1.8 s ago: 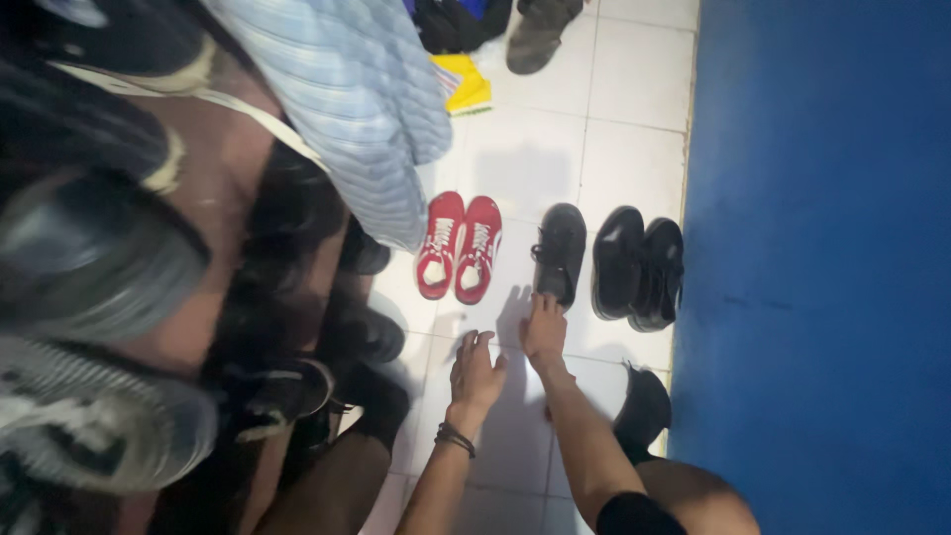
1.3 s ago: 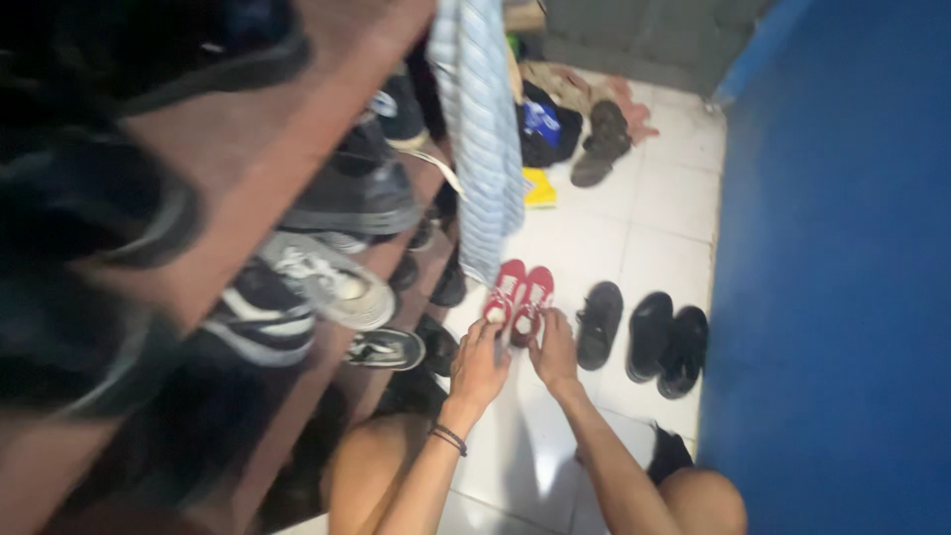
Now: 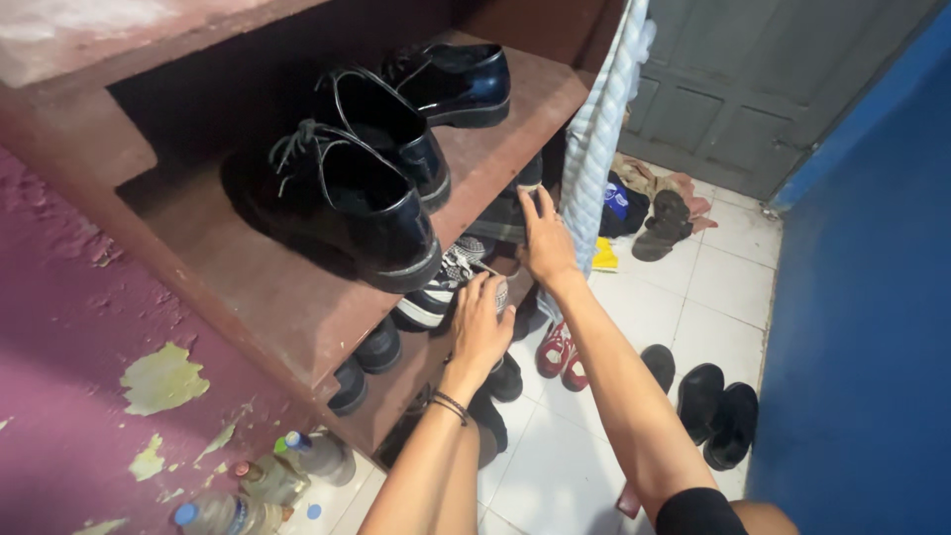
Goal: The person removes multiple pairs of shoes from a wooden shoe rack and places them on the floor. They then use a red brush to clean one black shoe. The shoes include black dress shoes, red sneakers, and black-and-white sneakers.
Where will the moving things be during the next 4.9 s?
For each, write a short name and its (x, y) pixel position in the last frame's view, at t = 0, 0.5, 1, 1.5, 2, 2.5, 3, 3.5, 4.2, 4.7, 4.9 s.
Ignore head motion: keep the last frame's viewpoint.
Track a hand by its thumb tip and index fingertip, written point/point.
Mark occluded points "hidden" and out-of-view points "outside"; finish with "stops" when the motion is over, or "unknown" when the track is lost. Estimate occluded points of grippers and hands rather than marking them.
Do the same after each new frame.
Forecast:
black canvas sneaker: (502, 213) (523, 225) (665, 305) (626, 393) (625, 344) (613, 349) (615, 354) (624, 354) stops
left hand: (511, 310)/(501, 278) (515, 318)/(502, 275) (598, 365)/(600, 328) (585, 420)/(581, 392) (583, 422)/(581, 401) (570, 401)/(573, 376) (567, 402)/(570, 370) (574, 407)/(573, 371) (572, 348)/(550, 294) (507, 318)/(466, 258) (473, 323)/(430, 264)
right hand: (523, 255)/(523, 190) (556, 271)/(560, 224) (661, 349)/(689, 307) (617, 429)/(642, 398) (601, 391)/(620, 370) (583, 399)/(593, 396) (582, 406)/(586, 411) (589, 417)/(602, 391) (572, 350)/(592, 309) (503, 274)/(521, 209) (438, 259)/(449, 161)

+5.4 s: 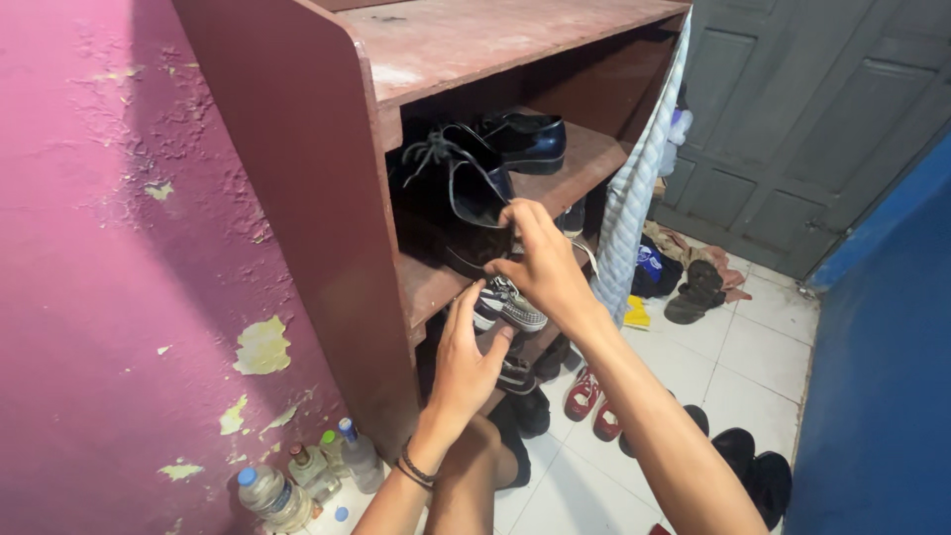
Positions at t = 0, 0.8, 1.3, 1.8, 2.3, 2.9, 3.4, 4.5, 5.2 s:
glossy black dress shoe: (461, 201) (569, 294) (646, 353) (660, 382) (601, 496) (585, 529) outside (557, 499) (561, 487)
left hand: (508, 328)/(481, 280) (604, 384)/(545, 319) (640, 431)/(599, 351) (641, 432)/(615, 369) (589, 496)/(585, 483) (591, 505)/(576, 495) (567, 477)/(551, 451) (545, 437)/(549, 405) (570, 473)/(555, 452)
right hand: (490, 268)/(507, 222) (605, 414)/(621, 417) (670, 451)/(700, 403) (664, 454)/(675, 423) (616, 525)/(615, 528) outside outside (571, 516)/(578, 506) (568, 502)/(576, 501)

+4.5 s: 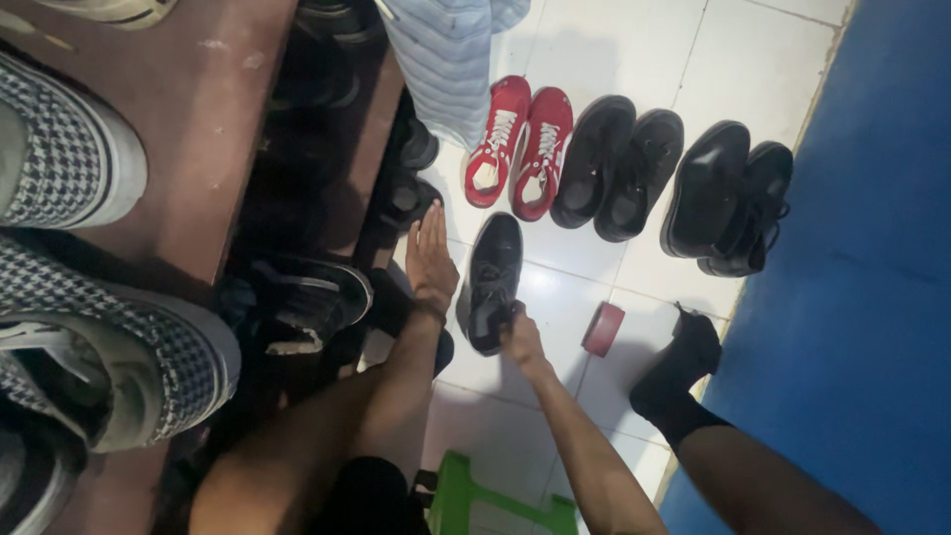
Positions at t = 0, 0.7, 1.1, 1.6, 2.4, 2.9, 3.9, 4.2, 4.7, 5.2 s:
glossy black dress shoe: (492, 282) (492, 273) (484, 274) (463, 284) stops
glossy black dress shoe: hidden hidden hidden hidden hidden hidden hidden outside outside (598, 485)
left hand: (444, 256)/(437, 208) (487, 295)/(464, 266) (481, 318)/(450, 283) (493, 322)/(460, 279) outside unknown
right hand: (503, 324)/(512, 304) (495, 313)/(508, 300) (485, 324)/(504, 298) (524, 337)/(539, 310) (283, 442)/(267, 352) outside unknown

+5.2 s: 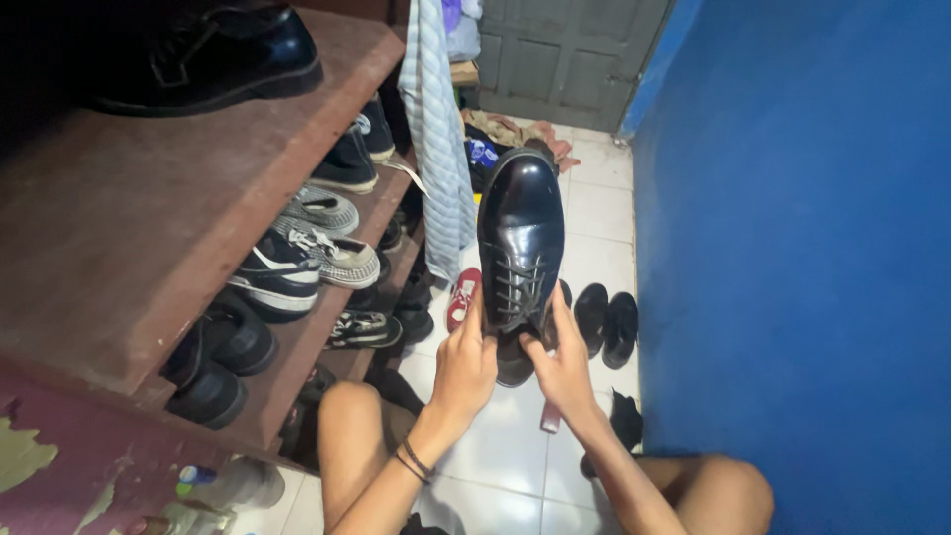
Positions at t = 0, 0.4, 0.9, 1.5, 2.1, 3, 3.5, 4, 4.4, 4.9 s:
glossy black dress shoe: (520, 260) (529, 304) (512, 405) (488, 392) (481, 388) (475, 382) stops
red shoe brush: (551, 416) (551, 416) (551, 416) (551, 416) (551, 416) (551, 416) (537, 391) (539, 374) (526, 333) (427, 287)
black cloth: (626, 413) (626, 413) (626, 413) (626, 413) (626, 413) (626, 413) (599, 402) (600, 385) (583, 353) (476, 267)
left hand: (487, 337)/(477, 282) (516, 351)/(499, 317) (491, 411)/(488, 425) (482, 417)/(460, 404) (472, 432)/(458, 415) (521, 434)/(519, 411) (547, 409)/(543, 379) (546, 390)/(540, 360) (532, 352)/(521, 316) (447, 299)/(411, 257)
right hand: (526, 336)/(556, 277) (547, 354)/(551, 323) (526, 437)/(524, 426) (496, 415)/(498, 405) (476, 411)/(488, 391) (569, 424)/(574, 415) (598, 408)/(609, 397) (608, 387)/(608, 382) (585, 349)/(589, 345) (483, 275)/(486, 266)

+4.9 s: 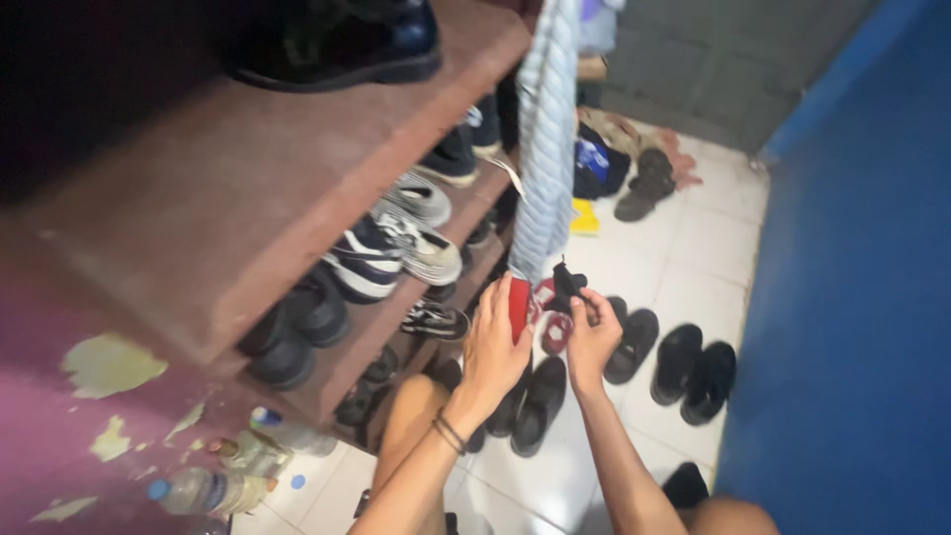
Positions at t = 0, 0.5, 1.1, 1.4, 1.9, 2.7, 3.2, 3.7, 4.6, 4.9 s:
glossy black dress shoe: (334, 45) (334, 45) (334, 45) (334, 45) (334, 45) (354, 47) (519, 65) (692, 233) (653, 365) (627, 392)
red shoe brush: (517, 308) (277, 196) (220, 210) (193, 254) stops
black cloth: (569, 288) (377, 170) (324, 177) (329, 177) (335, 190) stops
left hand: (535, 322)/(505, 270) (329, 230)/(253, 153) (278, 223)/(215, 194) (292, 211)/(209, 164) (441, 166)/(420, 97) (447, 147)/(430, 119) (467, 133)/(454, 106) (605, 200)/(546, 159) (610, 319)/(595, 291) (585, 349)/(570, 327)
right hand: (575, 300)/(581, 290) (398, 193)/(397, 170) (337, 182)/(330, 165) (341, 179)/(337, 139) (437, 90)/(438, 40) (431, 69)/(437, 15) (599, 132)/(632, 99) (763, 326)/(799, 317) (718, 463)/(742, 438) (676, 470)/(699, 467)

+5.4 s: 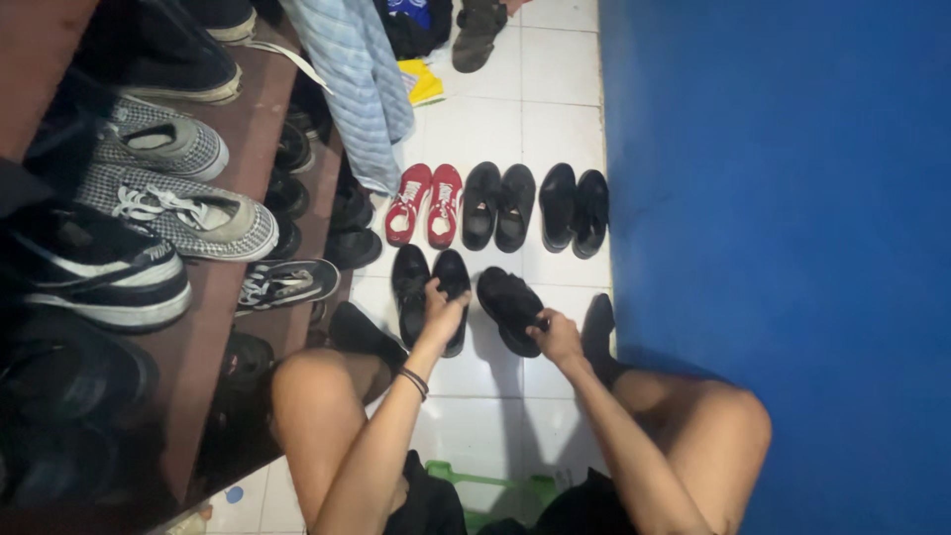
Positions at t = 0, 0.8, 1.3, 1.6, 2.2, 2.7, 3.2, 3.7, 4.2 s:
glossy black dress shoe: (511, 309) (489, 295) (491, 291) (491, 287) (499, 298) stops
left hand: (469, 292)/(436, 278) (484, 339)/(452, 318) (488, 336)/(456, 312) (488, 341)/(471, 311) (504, 322)/(484, 304) (487, 308)/(461, 284) (359, 311)/(306, 276) (202, 406)/(55, 410) (178, 394)/(68, 451)
right hand: (529, 330)/(540, 318) (496, 342)/(498, 343) (481, 339)/(485, 334) (494, 334)/(499, 314) (501, 331)/(512, 300) (499, 306)/(514, 272) (369, 310)/(365, 253) (246, 372)/(231, 307) (216, 406)/(185, 335)

